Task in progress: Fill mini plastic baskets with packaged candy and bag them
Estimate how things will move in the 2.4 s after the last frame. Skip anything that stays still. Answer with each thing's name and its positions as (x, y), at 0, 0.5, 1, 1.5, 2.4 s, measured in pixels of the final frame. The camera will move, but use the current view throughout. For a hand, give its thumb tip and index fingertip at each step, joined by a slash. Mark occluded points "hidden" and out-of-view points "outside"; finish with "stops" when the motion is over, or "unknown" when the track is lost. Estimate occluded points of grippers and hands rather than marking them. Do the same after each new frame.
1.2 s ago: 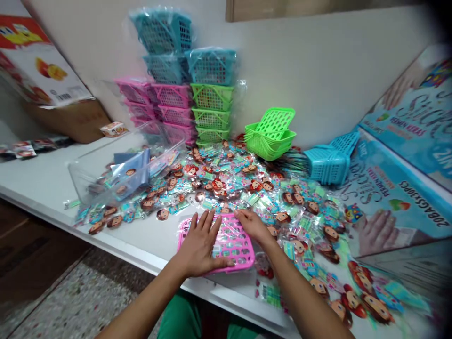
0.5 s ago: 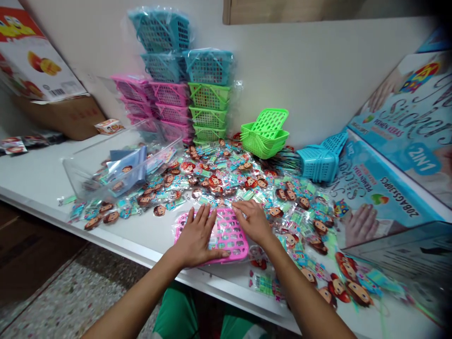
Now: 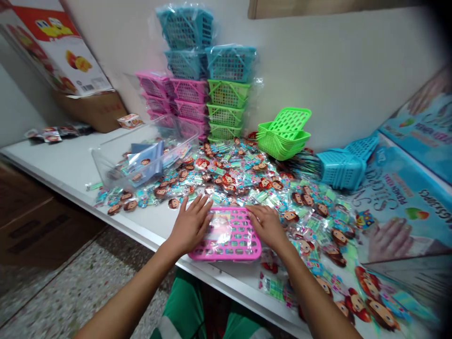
pink lidded basket in clear bag: (225, 234) (224, 235) (224, 237) (215, 254) (210, 264)
left hand: (211, 219)/(213, 203) (186, 230)/(198, 235) (176, 257)/(181, 273) (188, 271)/(203, 269) (188, 264)/(201, 265)
right hand: (250, 214)/(245, 208) (254, 223)/(251, 224) (247, 209)/(250, 202) (234, 222)/(238, 239) (228, 237)/(227, 244)

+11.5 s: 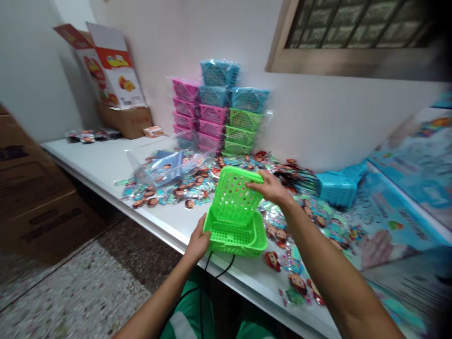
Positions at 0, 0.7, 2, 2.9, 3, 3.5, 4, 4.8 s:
stack of green baskets: (235, 235) (242, 228) (228, 231) (246, 229) (246, 229) (246, 217) (329, 182) (332, 185)
green perforated lids: (237, 195) (332, 212) (330, 222) stops
single green basket: (235, 229) (237, 226) (227, 224) (206, 213) (204, 217) (181, 211) (214, 219) (235, 241)
left hand: (210, 232)/(207, 214) (209, 215)/(210, 208) (212, 239)/(210, 220) (184, 211)/(185, 200) (190, 212)/(184, 199) (158, 217)/(167, 205) (190, 216)/(200, 209) (207, 223)/(220, 225)
right hand: (249, 184)/(254, 182) (309, 222)/(316, 210) (232, 200)/(236, 197) (225, 190)/(215, 178) (217, 205)/(204, 192) (262, 234)/(257, 230) (321, 191)/(323, 187) (263, 227)/(257, 224)

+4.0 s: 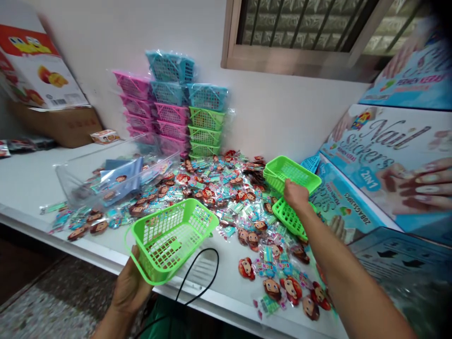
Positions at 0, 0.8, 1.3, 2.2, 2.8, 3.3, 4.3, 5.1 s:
single green basket: (174, 239) (197, 265) (209, 232) (173, 253) (168, 244) stops
bunch of cartoon candy packets: hidden hidden hidden hidden (272, 286) (229, 268) (224, 270) (224, 280)
left hand: (138, 245)/(154, 232) (157, 252)/(174, 253) outside (169, 297)/(186, 273) (201, 301)/(214, 284) (228, 251)/(226, 252) (222, 247)/(222, 244) (223, 256)/(218, 245)
right hand: (285, 188)/(287, 184) (228, 240)/(224, 237) (228, 246)/(228, 246) (214, 264)/(216, 259) (270, 265)/(271, 258) (244, 232)/(245, 234) (230, 222)/(226, 220) (249, 223)/(255, 218)

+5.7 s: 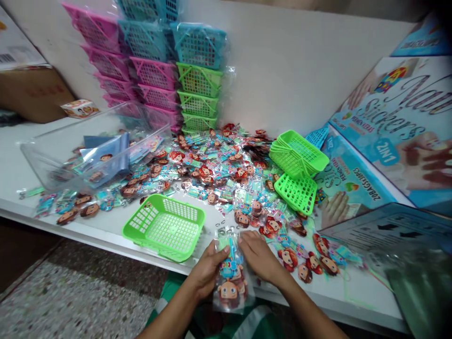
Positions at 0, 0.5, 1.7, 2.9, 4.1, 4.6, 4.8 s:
bunch of cartoon candy packets: (230, 273) (235, 296) (226, 268) (225, 265) (229, 261) stops
left hand: (232, 247)/(232, 239) (238, 278)/(242, 277) (222, 245)/(224, 241) (220, 243)/(222, 237) (224, 240)/(227, 238) (221, 236)/(225, 228) (223, 240)/(224, 230)
right hand: (239, 236)/(233, 236) (240, 224)/(223, 234) (232, 210)/(240, 203) (239, 210)/(239, 208) (253, 195)/(264, 189) (233, 232)/(235, 243) (243, 213)/(247, 221)

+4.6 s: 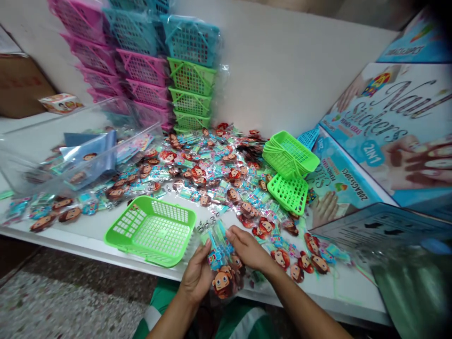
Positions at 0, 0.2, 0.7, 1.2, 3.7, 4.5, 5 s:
bunch of cartoon candy packets: (221, 262) (221, 264) (219, 268) (220, 263) (216, 266) (218, 272) (220, 267)
left hand: (213, 241)/(218, 232) (215, 244)/(217, 234) (216, 246)/(217, 234) (214, 242)/(217, 234) (212, 245)/(214, 242) (215, 249)/(220, 242) (214, 244)/(223, 237)
right hand: (226, 235)/(228, 247) (237, 215)/(240, 224) (256, 198)/(266, 186) (232, 234)/(224, 238) unknown

